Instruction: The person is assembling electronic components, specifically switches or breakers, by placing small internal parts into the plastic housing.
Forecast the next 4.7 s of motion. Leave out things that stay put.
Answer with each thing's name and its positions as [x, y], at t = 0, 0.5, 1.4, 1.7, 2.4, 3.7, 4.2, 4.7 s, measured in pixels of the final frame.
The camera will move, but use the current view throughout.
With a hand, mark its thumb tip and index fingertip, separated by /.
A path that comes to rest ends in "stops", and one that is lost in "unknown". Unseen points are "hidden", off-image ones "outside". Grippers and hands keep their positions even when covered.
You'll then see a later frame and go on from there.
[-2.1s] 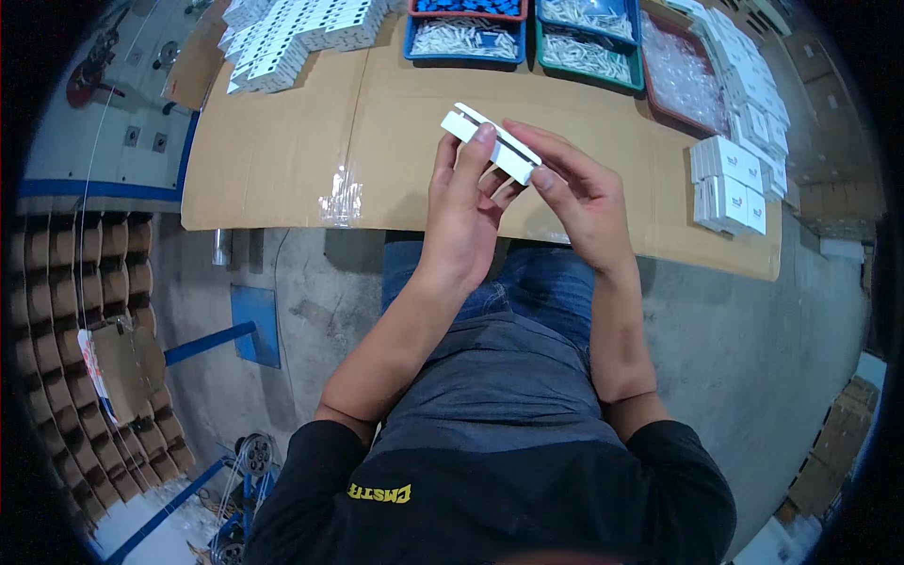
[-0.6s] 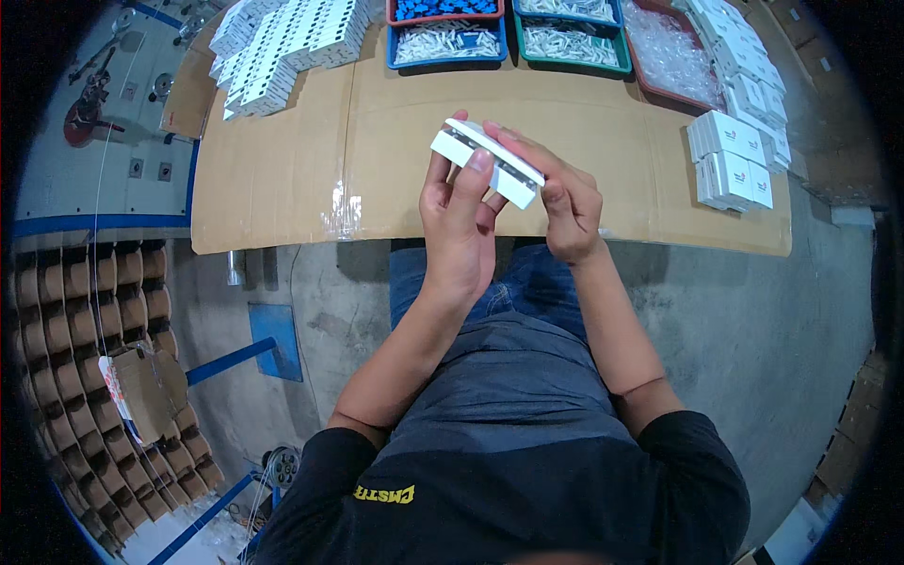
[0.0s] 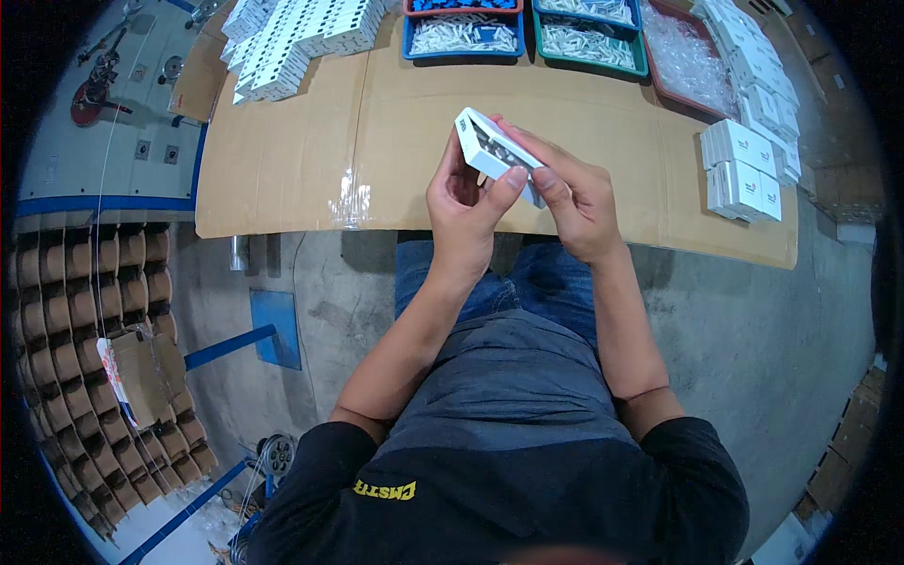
white square switch housing: [484, 153] [485, 143] [516, 133] [515, 143] [484, 140] [492, 175] [479, 172] [465, 173]
white square cover plate: [508, 143] [507, 135] hidden hidden [498, 129] [497, 157] [489, 157] [476, 163]
left hand: [523, 171]/[485, 119] [523, 164]/[480, 115] [536, 176]/[505, 112] [522, 179]/[518, 153] [510, 160]/[465, 104] [452, 145]/[523, 144] [434, 148]/[499, 142] [443, 148]/[472, 133]
right hand: [530, 172]/[514, 133] [535, 167]/[514, 129] [561, 208]/[529, 131] [539, 205]/[526, 139] [528, 208]/[523, 136] [517, 205]/[511, 147] [524, 190]/[506, 158] [495, 197]/[482, 151]

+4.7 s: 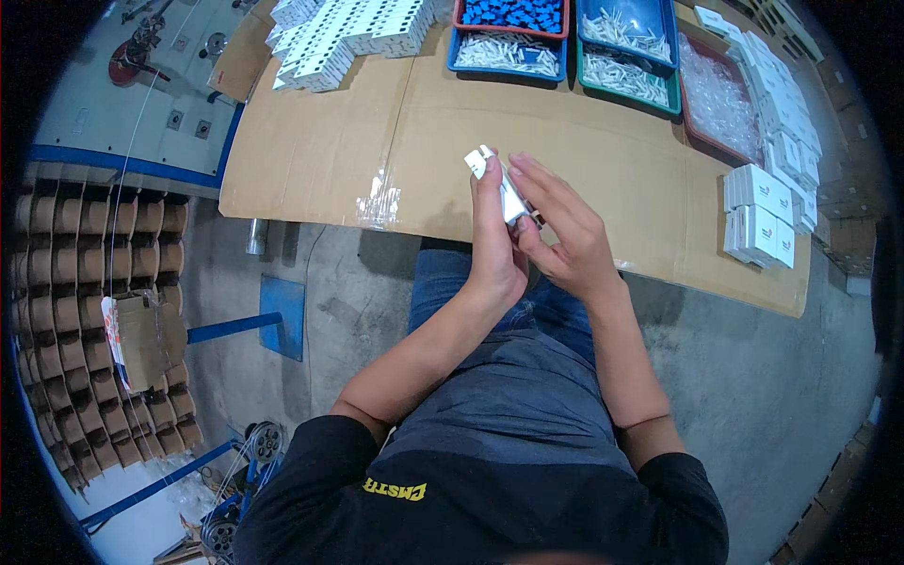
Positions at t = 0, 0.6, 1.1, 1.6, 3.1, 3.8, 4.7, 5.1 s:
white square switch housing: [497, 191] [493, 190] [497, 168] [501, 129] [497, 145] [491, 152] [515, 169] [516, 168]
white square cover plate: [508, 182] [501, 182] [505, 159] [512, 120] hidden hidden [533, 176] [523, 153]
left hand: [479, 163]/[506, 153] [474, 168]/[498, 156] [483, 144]/[499, 132] [479, 104]/[502, 91] [485, 119]/[495, 109] [563, 211]/[434, 74] [490, 113]/[518, 81] [471, 113]/[507, 116]
right hand: [524, 217]/[517, 171] [522, 213]/[509, 175] [528, 194]/[518, 146] [535, 169]/[513, 112] [547, 182]/[520, 141] [578, 192]/[530, 133] [533, 224]/[532, 147] [518, 205]/[521, 150]

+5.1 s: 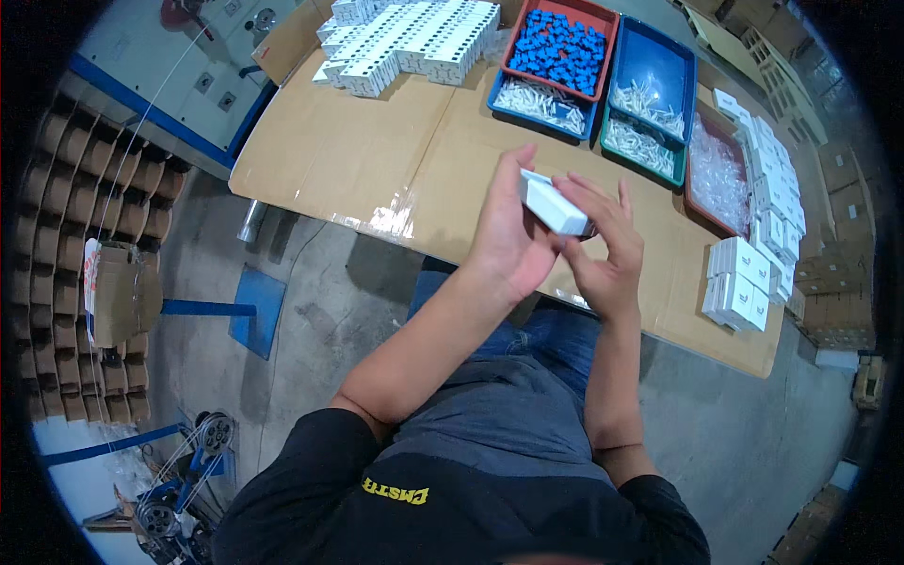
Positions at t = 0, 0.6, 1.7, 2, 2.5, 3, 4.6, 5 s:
white square cover plate: [561, 196] [560, 202] [561, 193] [556, 197] [560, 207] [578, 207] [582, 207] [562, 209]
left hand: [525, 152]/[551, 162] [525, 162]/[574, 193] [537, 186]/[568, 194] [530, 190]/[562, 198] [533, 186]/[566, 186] [573, 254]/[543, 154] [559, 201]/[580, 209] [556, 210]/[545, 183]
right hand: [547, 239]/[561, 193] [549, 217]/[563, 199] [560, 225]/[563, 176] [559, 225]/[556, 181] [580, 219]/[560, 174] [566, 223]/[564, 172] [585, 226]/[583, 183] [548, 236]/[558, 188]

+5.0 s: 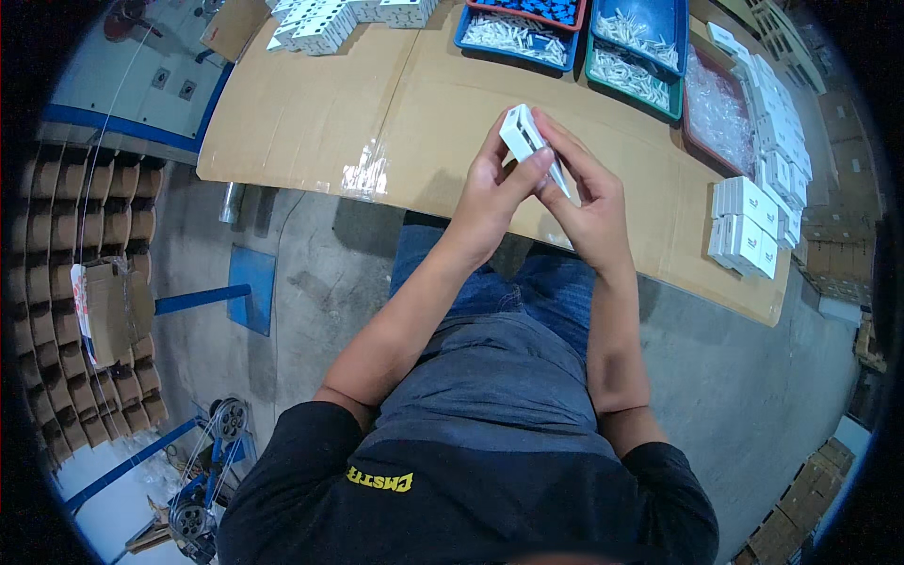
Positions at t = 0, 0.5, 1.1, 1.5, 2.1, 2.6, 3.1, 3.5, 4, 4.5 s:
white square switch housing: [527, 147] [528, 156] [524, 157] [517, 166] [520, 156] stops
white square cover plate: [545, 147] [556, 154] [593, 126] [609, 175] stops
small clear plastic bag: hidden hidden hidden hidden hidden hidden hidden hidden [751, 86] [795, 176]
left hand: [537, 149]/[525, 120] [542, 159]/[537, 136] [529, 166]/[513, 124] [524, 196]/[497, 139] [518, 187]/[494, 129] [515, 190]/[488, 131] [508, 193]/[483, 135] [509, 196]/[486, 140] [513, 186]/[486, 135] [500, 170]/[483, 136]
right hand: [532, 179]/[538, 124] [555, 166]/[545, 128] [606, 136]/[597, 133] [608, 185]/[618, 184] [583, 191]/[602, 172] [597, 191]/[616, 176] [711, 94]/[712, 95] [720, 100]/[721, 106] [757, 109]/[755, 106] [790, 203]/[794, 196]

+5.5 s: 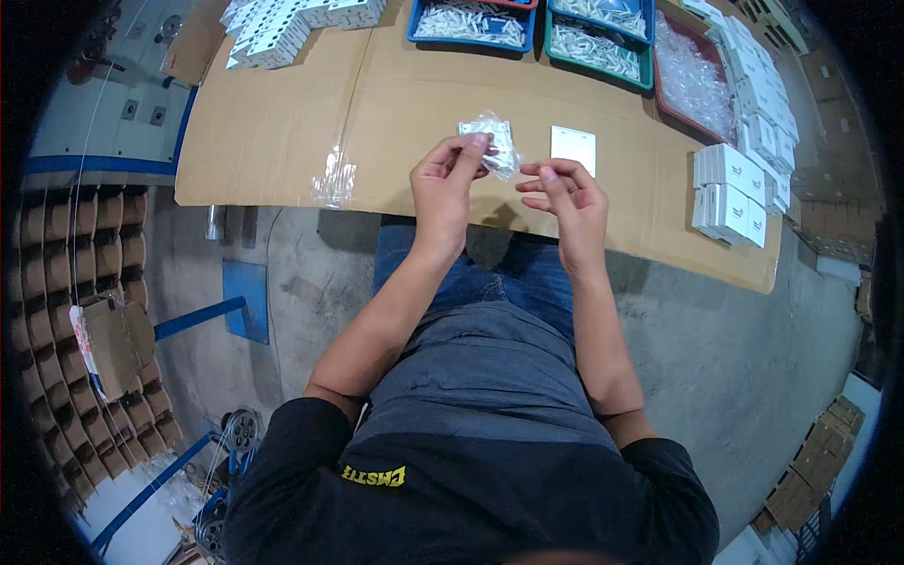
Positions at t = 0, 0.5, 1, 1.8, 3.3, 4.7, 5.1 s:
small clear plastic bag: [496, 147] [496, 154] [501, 161] [495, 169] [502, 169] [497, 183] [504, 179]
left hand: [474, 137]/[486, 137] [473, 145]/[485, 142] [478, 147]/[485, 141] [494, 168]/[497, 165] [486, 159]/[492, 156] [504, 205]/[510, 161] [502, 200]/[502, 166]
right hand: [546, 168]/[541, 164] [528, 166]/[519, 169] [528, 170]/[520, 171] [503, 185]/[507, 169] [528, 175]/[531, 168] [514, 190]/[508, 176] [512, 199]/[504, 180]

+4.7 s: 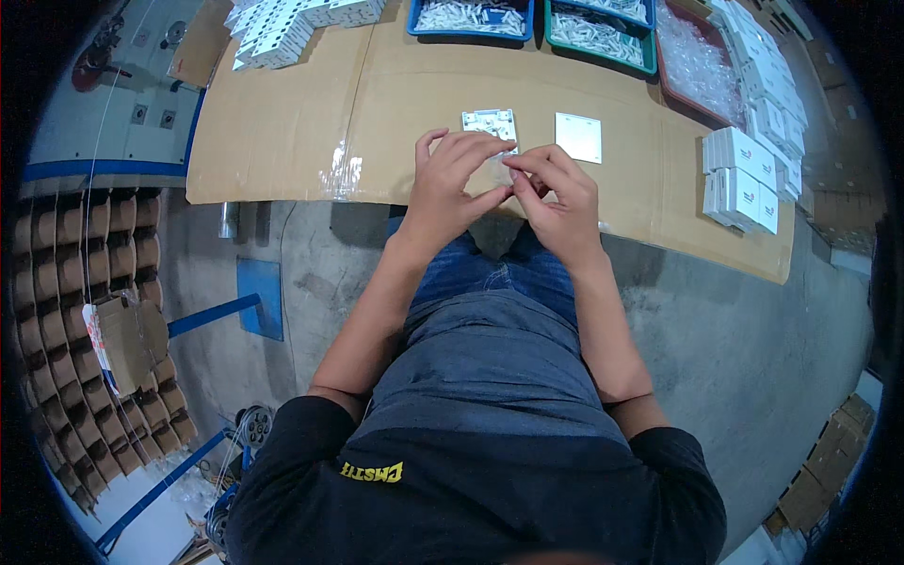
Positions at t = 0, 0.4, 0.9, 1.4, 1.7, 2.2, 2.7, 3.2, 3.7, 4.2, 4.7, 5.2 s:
small clear plastic bag: [500, 168] [507, 164] [506, 181] [511, 186] [512, 182] [505, 182] [513, 215] [503, 213] [492, 114] [481, 126] [468, 126] [422, 86]
small metal screw: hidden hidden hidden hidden hidden hidden hidden hidden [568, 74] [489, 112] hidden hidden
left hand: [508, 190]/[512, 146] [506, 186]/[504, 151] [526, 218]/[517, 155] [527, 220]/[519, 156] [527, 215]/[521, 153] [517, 206]/[512, 161] [523, 235]/[525, 194] [516, 222]/[514, 182] [516, 133]/[499, 89] [511, 138]/[487, 87] [495, 134]/[469, 87] [358, 62]/[443, 40]
right hand: [516, 175]/[510, 160] [515, 184]/[507, 165] [525, 162]/[497, 156] [522, 179]/[493, 180] [520, 191]/[493, 186] [588, 76]/[582, 74] [621, 14]/[623, 12] outside [576, 79]/[584, 67] [503, 117]/[510, 102] [485, 119]/[489, 106] [527, 99]/[528, 95]

